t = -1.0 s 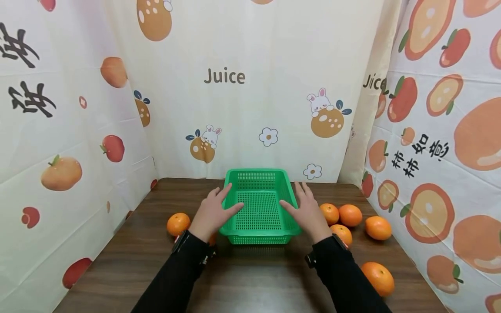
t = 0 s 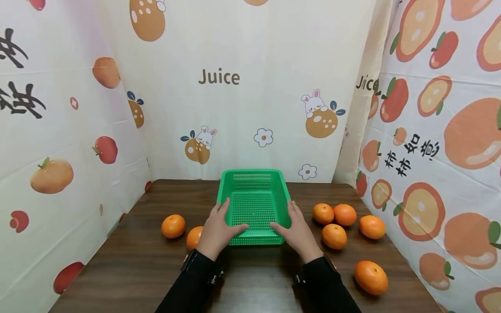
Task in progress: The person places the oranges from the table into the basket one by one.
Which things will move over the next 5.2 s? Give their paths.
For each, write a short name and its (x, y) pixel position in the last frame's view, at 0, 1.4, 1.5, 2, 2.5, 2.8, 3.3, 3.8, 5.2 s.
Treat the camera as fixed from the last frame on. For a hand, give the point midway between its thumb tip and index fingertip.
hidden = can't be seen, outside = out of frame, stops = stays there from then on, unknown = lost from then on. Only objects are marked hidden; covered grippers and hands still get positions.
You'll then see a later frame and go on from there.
orange: (371, 277) (371, 277) (371, 277) (371, 277) (371, 277) (371, 277) (371, 277) (371, 277) (350, 268)
right hand: (282, 212) (282, 214) (282, 214) (284, 217) (299, 216) (317, 222) (337, 238) (346, 244) (339, 270)

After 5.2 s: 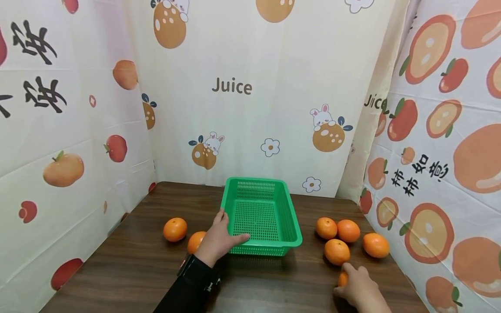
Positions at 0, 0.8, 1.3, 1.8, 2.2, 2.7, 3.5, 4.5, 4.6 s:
orange: (352, 283) (351, 282) (351, 282) (349, 277) (347, 273) (339, 264) (327, 251) (308, 233) (307, 232)
right hand: (340, 285) (339, 286) (339, 285) (339, 277) (337, 271) (328, 261) (316, 251) (299, 233) (297, 231)

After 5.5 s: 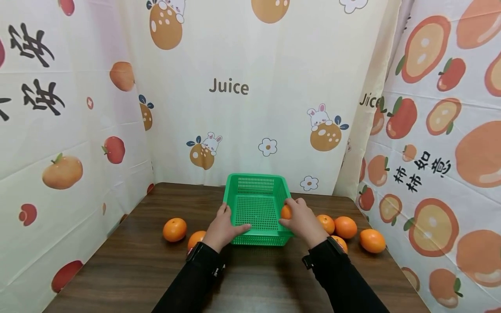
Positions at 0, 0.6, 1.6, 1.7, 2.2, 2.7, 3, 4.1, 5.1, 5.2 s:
orange: (291, 213) (286, 212) (279, 216) (279, 216) (274, 222) (274, 223) (273, 224) (270, 227) stops
right hand: (282, 213) (276, 212) (269, 219) (268, 220) (266, 225) (266, 227) (265, 228) (264, 231) stops

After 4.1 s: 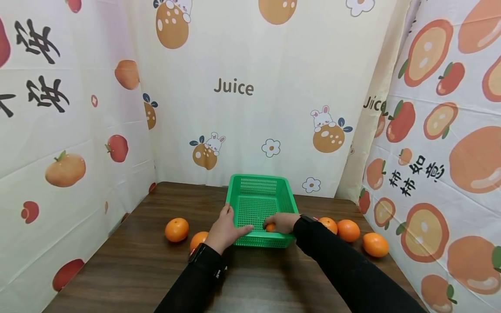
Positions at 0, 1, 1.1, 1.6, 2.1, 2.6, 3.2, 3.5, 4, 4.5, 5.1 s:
right hand: (267, 232) (265, 234) (265, 233) (264, 232) (265, 228) (269, 225) (279, 221) (284, 221) (294, 224) (297, 227) (309, 233)

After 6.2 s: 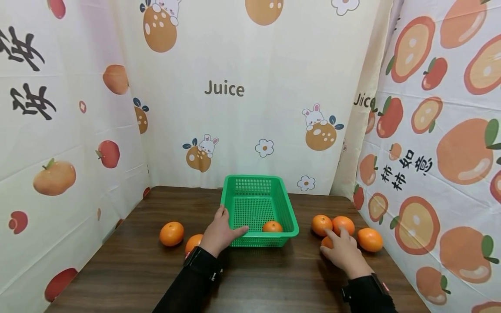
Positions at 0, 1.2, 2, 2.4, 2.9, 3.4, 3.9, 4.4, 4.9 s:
orange: (333, 247) (327, 251) (321, 257) (322, 257) (321, 257) (322, 256) (321, 255) (319, 249) (314, 240)
right hand: (324, 239) (317, 252) (310, 254) (311, 258) (310, 252) (310, 258) (311, 256) (308, 251) (304, 239)

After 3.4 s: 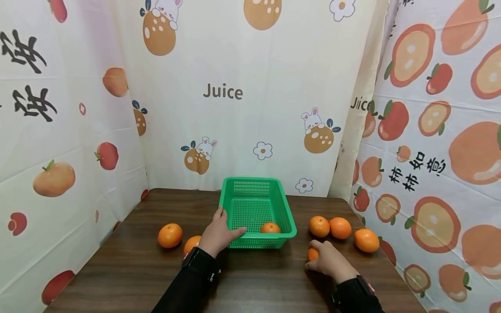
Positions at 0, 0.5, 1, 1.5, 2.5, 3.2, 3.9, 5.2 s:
orange: (319, 256) (319, 255) (316, 250) (311, 240) (301, 240) (296, 232) (289, 227) (264, 219)
right hand: (308, 259) (309, 257) (306, 251) (301, 239) (292, 237) (288, 228) (281, 223) (257, 216)

